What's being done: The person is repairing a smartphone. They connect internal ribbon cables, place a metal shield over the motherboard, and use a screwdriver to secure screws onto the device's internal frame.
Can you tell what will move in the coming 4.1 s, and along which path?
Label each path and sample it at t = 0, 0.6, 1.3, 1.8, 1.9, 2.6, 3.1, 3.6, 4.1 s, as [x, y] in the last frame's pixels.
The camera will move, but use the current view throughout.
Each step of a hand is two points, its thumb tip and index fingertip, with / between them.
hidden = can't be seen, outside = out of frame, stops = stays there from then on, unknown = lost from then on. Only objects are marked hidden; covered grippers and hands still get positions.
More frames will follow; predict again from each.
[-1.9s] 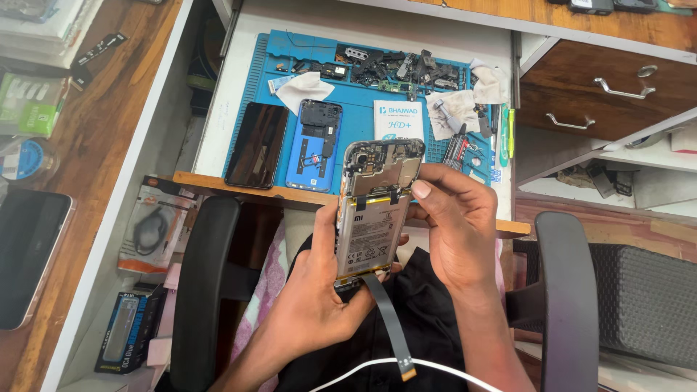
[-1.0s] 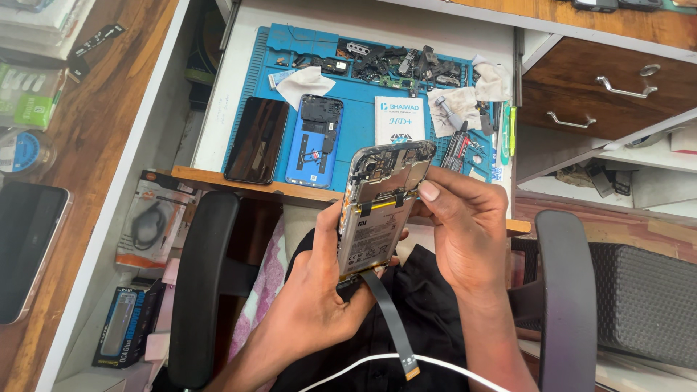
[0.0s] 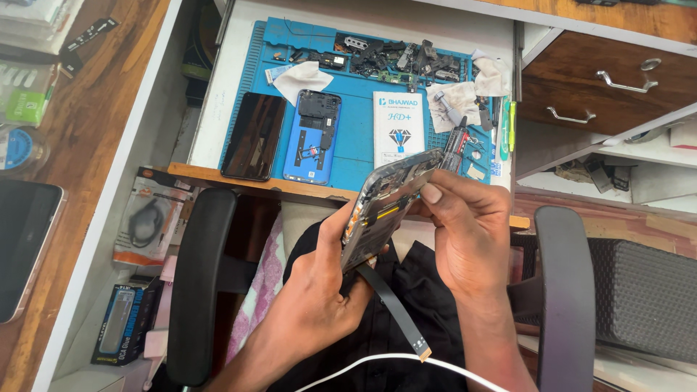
opened smartphone with exposed battery: [383, 212] [384, 215] [386, 216] [393, 217] [394, 217] [392, 215] [389, 218] [391, 220] [367, 214]
left hand: [359, 275]/[353, 196] [363, 280]/[352, 201] [356, 279]/[353, 199] [357, 286]/[353, 212] [358, 285]/[354, 212] [355, 281]/[355, 210] [359, 282]/[351, 210] [361, 285]/[355, 211] [387, 286]/[356, 201]
right hand: [433, 190]/[412, 174] [434, 197]/[411, 190] [437, 198]/[415, 196] [440, 205]/[419, 185] [440, 205]/[422, 188] [440, 204]/[421, 188] [438, 206]/[423, 186] [437, 206]/[424, 187] [435, 194]/[405, 166]

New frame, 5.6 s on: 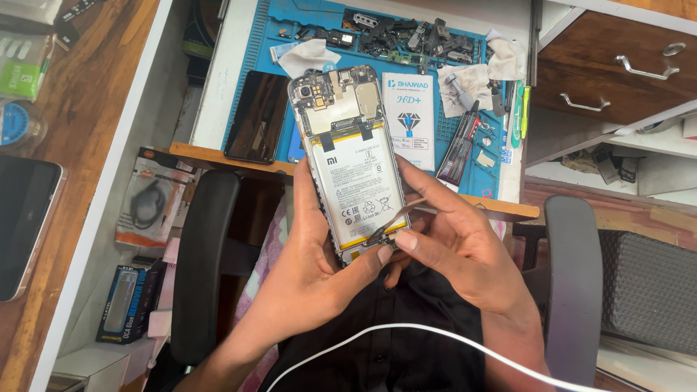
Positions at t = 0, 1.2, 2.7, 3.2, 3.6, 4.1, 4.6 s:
opened smartphone with exposed battery: [351, 166] [343, 158] [392, 191] [395, 193] [396, 191] stops
left hand: [382, 252]/[319, 146] [378, 246]/[330, 147] [404, 259]/[371, 178] [403, 259]/[370, 179] [404, 253]/[374, 182] [400, 245]/[367, 179] [393, 240]/[367, 175]
right hand: [405, 238]/[392, 163] [388, 238]/[388, 161] [407, 182]/[403, 136] [412, 174]/[401, 143] [407, 175]/[397, 137] [410, 174]/[400, 147] [413, 179]/[402, 148]

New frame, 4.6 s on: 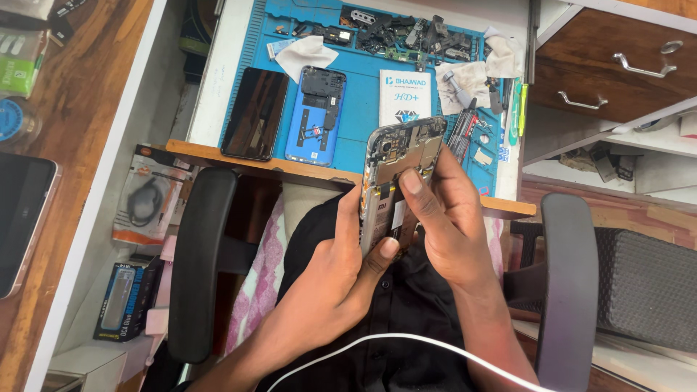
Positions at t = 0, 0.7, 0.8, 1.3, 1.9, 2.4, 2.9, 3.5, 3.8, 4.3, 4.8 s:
opened smartphone with exposed battery: [397, 191] [385, 192] [382, 191] [387, 192] [376, 196] [370, 203] [375, 198] [368, 202] [341, 178] [340, 235] [370, 237]
left hand: [391, 240]/[365, 174] [385, 220]/[362, 189] [378, 223]/[357, 187] [379, 226]/[361, 177] [363, 217]/[347, 176] [355, 215]/[347, 180] [365, 222]/[349, 181] [367, 207]/[340, 163] [336, 185]/[305, 144] [273, 237]/[306, 111] [296, 205]/[345, 212]
right hand: [411, 179]/[400, 148] [400, 189]/[389, 166] [403, 188]/[387, 163] [399, 190]/[391, 160] [388, 187]/[379, 157] [400, 189]/[380, 163] [401, 190]/[381, 165] [391, 180]/[376, 157] [375, 253]/[372, 188] [401, 276]/[372, 231] [427, 267]/[379, 244]

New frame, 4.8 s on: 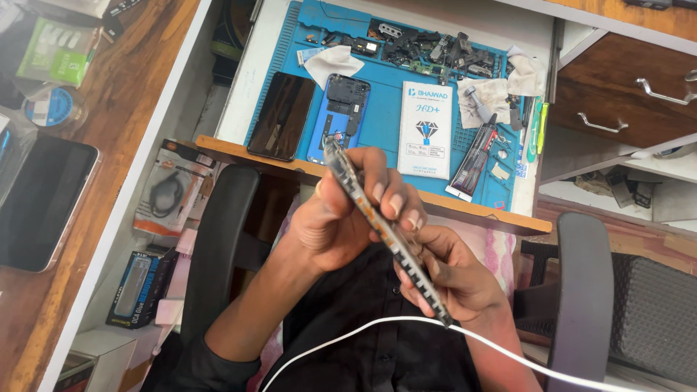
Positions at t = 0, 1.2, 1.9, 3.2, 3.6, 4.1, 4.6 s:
opened smartphone with exposed battery: [387, 231] [374, 214] [410, 191] [382, 199] stops
left hand: [326, 190]/[367, 204] [399, 174]/[397, 178] [435, 149]/[429, 159] [405, 158]/[400, 163] stops
right hand: [438, 265]/[392, 243] [416, 219]/[411, 223] [445, 187]/[441, 193] [413, 191]/[412, 198] stops

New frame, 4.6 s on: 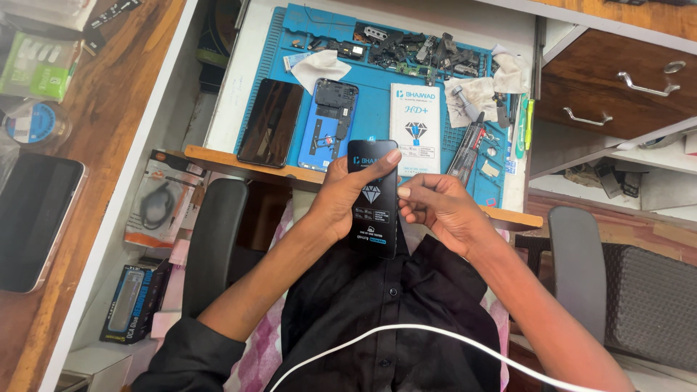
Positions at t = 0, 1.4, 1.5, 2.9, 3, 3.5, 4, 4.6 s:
opened smartphone with exposed battery: [372, 197] [376, 196] [376, 196] [390, 178] [387, 177] [381, 174] [380, 168] [426, 118]
left hand: [394, 157]/[391, 162] [396, 155]/[388, 159] [396, 155]/[388, 161] [410, 136]/[406, 145] [407, 135]/[403, 142] [396, 134]/[395, 138] [352, 101]/[390, 96] [347, 85]/[353, 76]
right hand: [404, 191]/[405, 198] [404, 190]/[406, 197] [405, 190]/[406, 197] [416, 172]/[412, 178] [416, 172]/[409, 180] [414, 169]/[401, 174] [404, 195]/[384, 198] [431, 136]/[432, 124]

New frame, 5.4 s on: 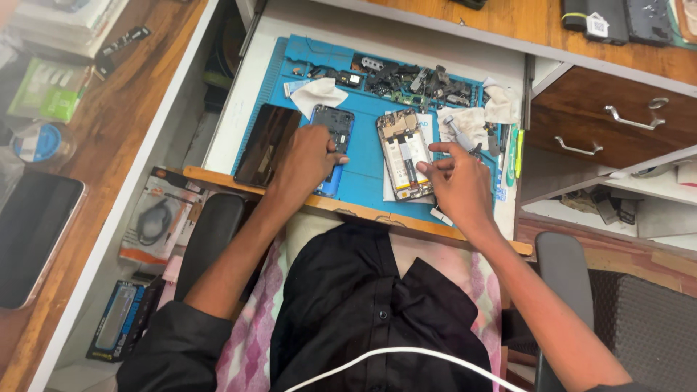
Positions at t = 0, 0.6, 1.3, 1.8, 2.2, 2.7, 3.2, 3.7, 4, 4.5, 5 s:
small black speaker cover piece: hidden hidden [361, 149] [377, 162] [401, 150] [404, 185] [404, 183] [403, 185] [405, 187] [409, 186] [412, 186]
left hand: [345, 161]/[326, 152] [337, 149]/[331, 138] [347, 157]/[347, 144] [357, 162]/[360, 151] [321, 148]/[327, 144] [378, 195]/[379, 181] [387, 190]/[388, 173] [388, 191]/[389, 179] [386, 193]/[389, 183] [383, 195]/[398, 187] [385, 197]/[395, 185]
right hand: [420, 167]/[432, 150] [428, 157]/[442, 138] [404, 171]/[412, 142] [402, 178]/[396, 163] [426, 166]/[423, 155] [424, 184]/[425, 182] [424, 181]/[424, 183] [422, 184]/[423, 185] [422, 186]/[423, 187] [421, 187]/[428, 185] [428, 185]/[430, 187]

